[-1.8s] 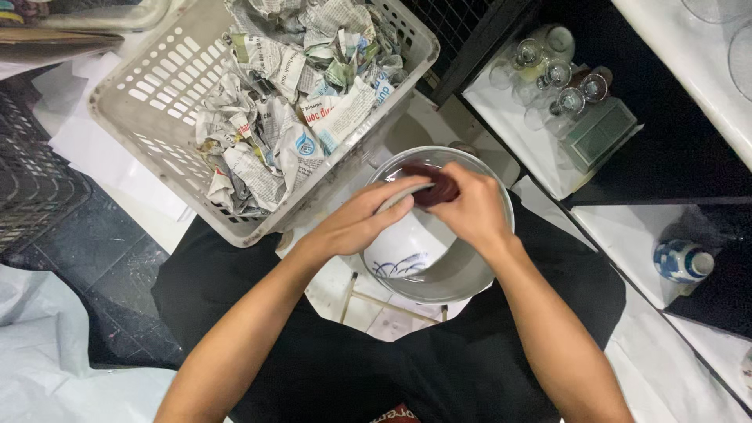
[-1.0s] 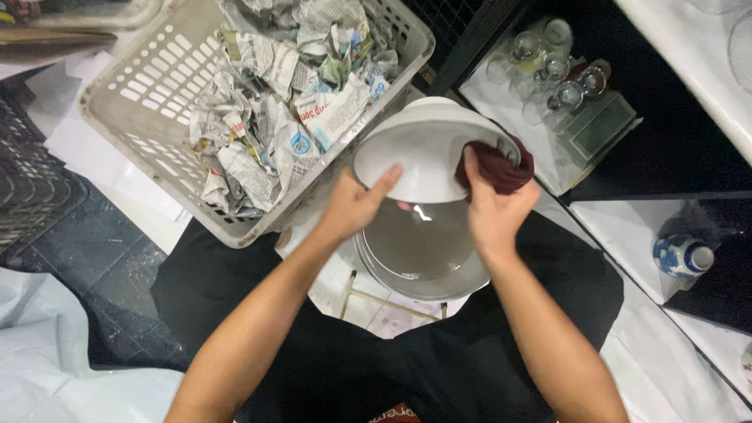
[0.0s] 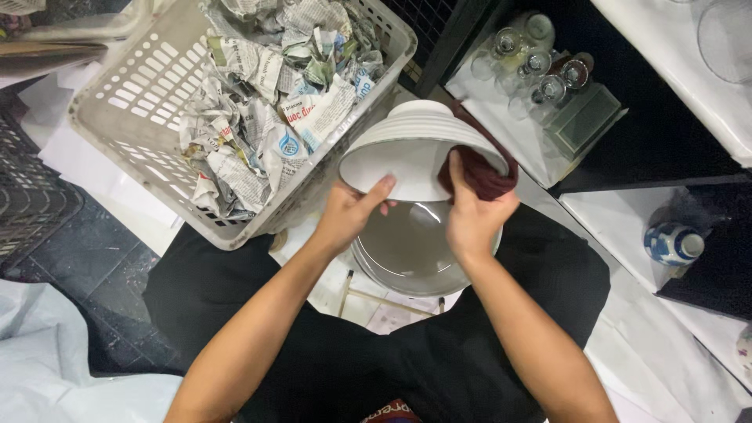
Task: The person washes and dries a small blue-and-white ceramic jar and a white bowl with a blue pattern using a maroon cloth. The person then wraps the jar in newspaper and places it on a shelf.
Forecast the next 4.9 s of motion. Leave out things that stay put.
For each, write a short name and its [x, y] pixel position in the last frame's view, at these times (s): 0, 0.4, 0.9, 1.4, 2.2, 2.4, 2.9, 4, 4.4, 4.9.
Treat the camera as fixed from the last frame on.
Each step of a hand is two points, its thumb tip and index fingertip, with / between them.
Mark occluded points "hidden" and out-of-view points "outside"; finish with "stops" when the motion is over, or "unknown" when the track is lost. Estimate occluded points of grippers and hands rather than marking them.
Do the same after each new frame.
white bowl with blue pattern: [421, 150] [421, 151] [430, 147] [399, 188] [409, 188] [407, 201] [425, 195] [404, 185] [413, 188] [396, 174]
maroon cloth: [482, 169] [484, 162] [471, 179] [462, 165] [386, 189] [400, 159] [378, 198] [402, 182] [398, 158] [365, 214]
left hand: [394, 183]/[398, 187] [394, 185]/[398, 181] [405, 190]/[411, 183] [359, 167]/[366, 128] [353, 157]/[381, 145] [357, 157]/[385, 147] [337, 150]/[399, 170] [362, 149]/[382, 138] [372, 150]/[385, 135] [348, 138]/[369, 127]
right hand: [449, 158]/[460, 151] [451, 162]/[462, 152] [446, 162]/[453, 156] [448, 155]/[448, 155] [392, 223]/[379, 191] [397, 187]/[393, 157] [384, 217]/[370, 191] [402, 206]/[393, 178] [397, 199]/[391, 167] [365, 223]/[371, 198]

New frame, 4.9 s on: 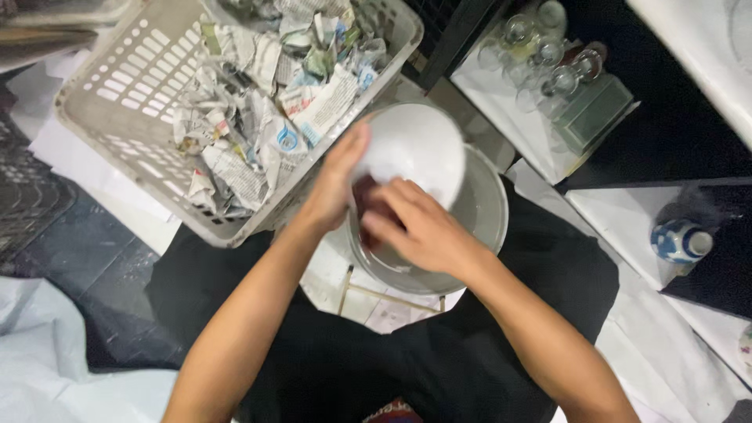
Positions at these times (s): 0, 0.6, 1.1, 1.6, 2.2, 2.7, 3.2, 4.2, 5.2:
white bowl with blue pattern: [407, 168] [429, 210] [422, 172] [423, 184] [431, 130] [426, 143] [427, 143] [411, 170] [430, 191]
maroon cloth: [374, 209] [460, 122] [494, 159] [490, 197] [508, 168] [466, 213] [475, 191] [522, 151] [407, 149]
left hand: [358, 130]/[380, 119] [395, 171]/[415, 180] [385, 162]/[402, 158] [389, 163]/[402, 154] [382, 155]/[376, 127] [405, 175]/[407, 152] [403, 185]/[405, 159] [358, 141]/[368, 129] [372, 146]/[394, 155]
right hand: [373, 218]/[381, 192] [499, 132]/[444, 123] [506, 150]/[481, 122] [491, 135]/[461, 130] [481, 170]/[515, 150] [454, 179]/[484, 160] [452, 174]/[463, 170] [497, 146]/[517, 130] [399, 175]/[409, 144]

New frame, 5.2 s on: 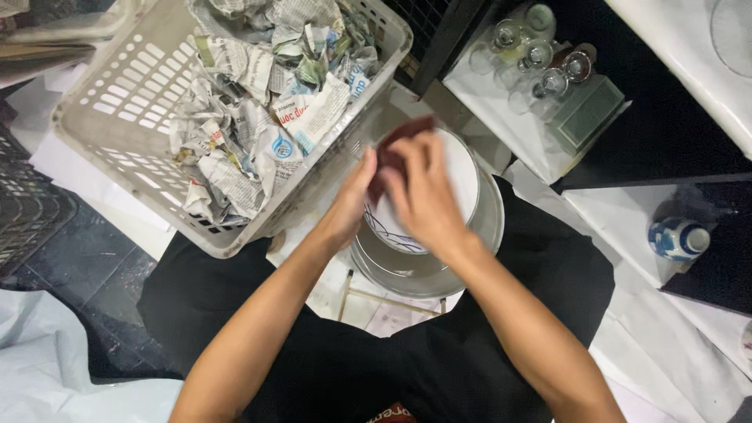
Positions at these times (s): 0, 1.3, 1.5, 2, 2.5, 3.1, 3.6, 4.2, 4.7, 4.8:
white bowl with blue pattern: [423, 190] [388, 136] [417, 172] [408, 155] [408, 153] [434, 187] [411, 187] [419, 151] [442, 156] [440, 156]
maroon cloth: [397, 149] [428, 174] [487, 107] [481, 146] [528, 147] [399, 146] [472, 144] [471, 148] [469, 179] [454, 178]
left hand: [363, 148]/[387, 155] [348, 144]/[382, 143] [364, 158]/[393, 161] [362, 160]/[383, 157] [347, 149]/[351, 129] [364, 158]/[376, 137] [331, 149]/[367, 147] [374, 167]/[374, 144] [400, 184]/[403, 163] [413, 192]/[416, 168]
right hand: [390, 176]/[398, 144] [447, 172]/[460, 131] [485, 131]/[445, 120] [475, 150]/[450, 137] [525, 153]/[511, 136] [392, 177]/[398, 153] [467, 135]/[468, 121] [465, 153]/[478, 131] [460, 172]/[475, 153] [459, 175]/[466, 162]

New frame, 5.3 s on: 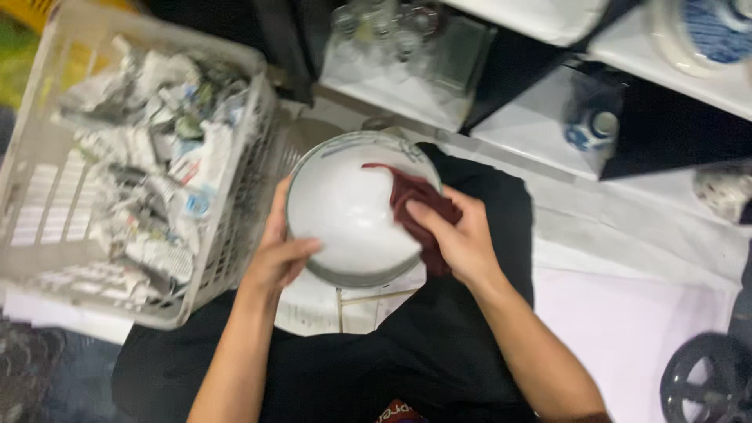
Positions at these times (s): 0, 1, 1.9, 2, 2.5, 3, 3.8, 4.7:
white bowl with blue pattern: [364, 208] [584, 170] [517, 134] [516, 132] [528, 124] stops
maroon cloth: [423, 211] [583, 205] [519, 139] [519, 138] [538, 149] [567, 147] [298, 242] [313, 237]
left hand: [321, 245]/[304, 173] [514, 271]/[517, 235] [362, 312]/[361, 288] [362, 310]/[361, 286] [361, 304]/[359, 282] [359, 291]/[359, 272] [344, 268]/[290, 185] [339, 260]/[320, 222]
right hand: [414, 208]/[413, 200] [569, 199]/[608, 172] [513, 171]/[513, 122] [515, 170]/[513, 121] [547, 137]/[544, 122] [599, 111]/[593, 108] [288, 252]/[276, 229] [334, 224]/[351, 202]

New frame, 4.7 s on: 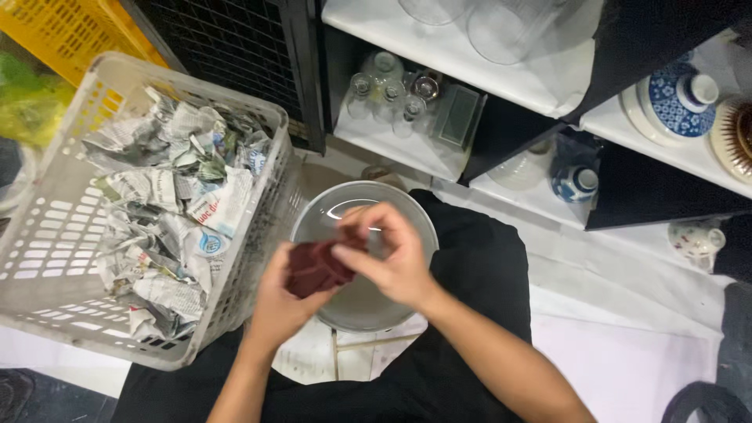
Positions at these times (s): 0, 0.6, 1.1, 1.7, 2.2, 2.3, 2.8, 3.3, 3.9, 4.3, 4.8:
maroon cloth: [320, 264] [333, 256] [361, 258] [337, 255] [323, 266] [324, 269] [240, 271] [146, 279] [136, 305] [156, 325] [152, 356]
left hand: [343, 287]/[324, 250] [302, 274]/[307, 233] [353, 278]/[344, 262] [329, 258]/[314, 262] [318, 275]/[318, 244] [329, 275]/[325, 251] [238, 245]/[231, 229] [222, 266]/[169, 236] [183, 280]/[175, 263] [204, 294]/[198, 266] [173, 342]/[161, 322]
right hand: [341, 252]/[358, 231] [344, 245]/[341, 226] [380, 205]/[377, 194] [405, 184]/[402, 173] [401, 192]/[394, 181] [392, 203]/[384, 190] [314, 275]/[294, 240] [297, 315]/[288, 283] [303, 312]/[298, 287] [295, 319]/[283, 254] [263, 340]/[247, 323]

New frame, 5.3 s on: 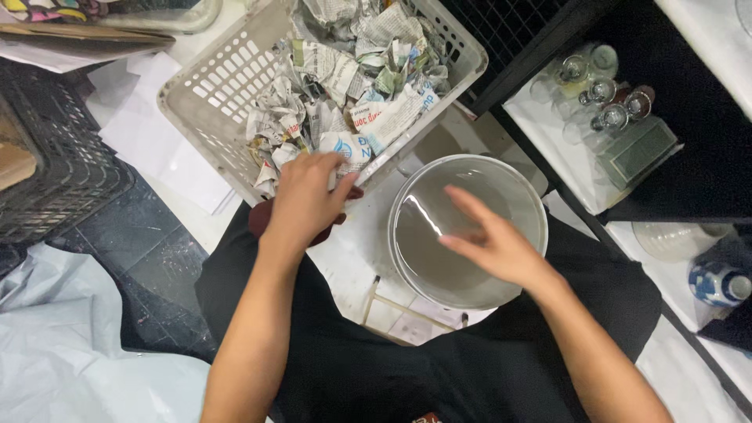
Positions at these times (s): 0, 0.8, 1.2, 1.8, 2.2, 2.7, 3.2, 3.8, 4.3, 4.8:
newspaper sheet with red headline and blue strip: [388, 115] [360, 79] [353, 99] [444, 157] [423, 165] [463, 165] [477, 169] [443, 166] [440, 138] [459, 143]
left hand: [356, 177]/[345, 164] [365, 109]/[349, 101] [331, 77]/[318, 77] [435, 169]/[425, 120] [439, 171]/[441, 125] [452, 186]/[458, 151] [441, 181]/[416, 169] [408, 172]/[384, 146] [395, 168]/[399, 128] [401, 166]/[370, 74]
right hand: [442, 242]/[448, 194] [444, 248]/[447, 208] [439, 229]/[444, 195] [475, 185]/[460, 170] [470, 196]/[480, 148] [506, 172]/[503, 160] [553, 171]/[530, 155] [533, 169]/[511, 160] [497, 185]/[495, 164] [531, 173]/[536, 152]

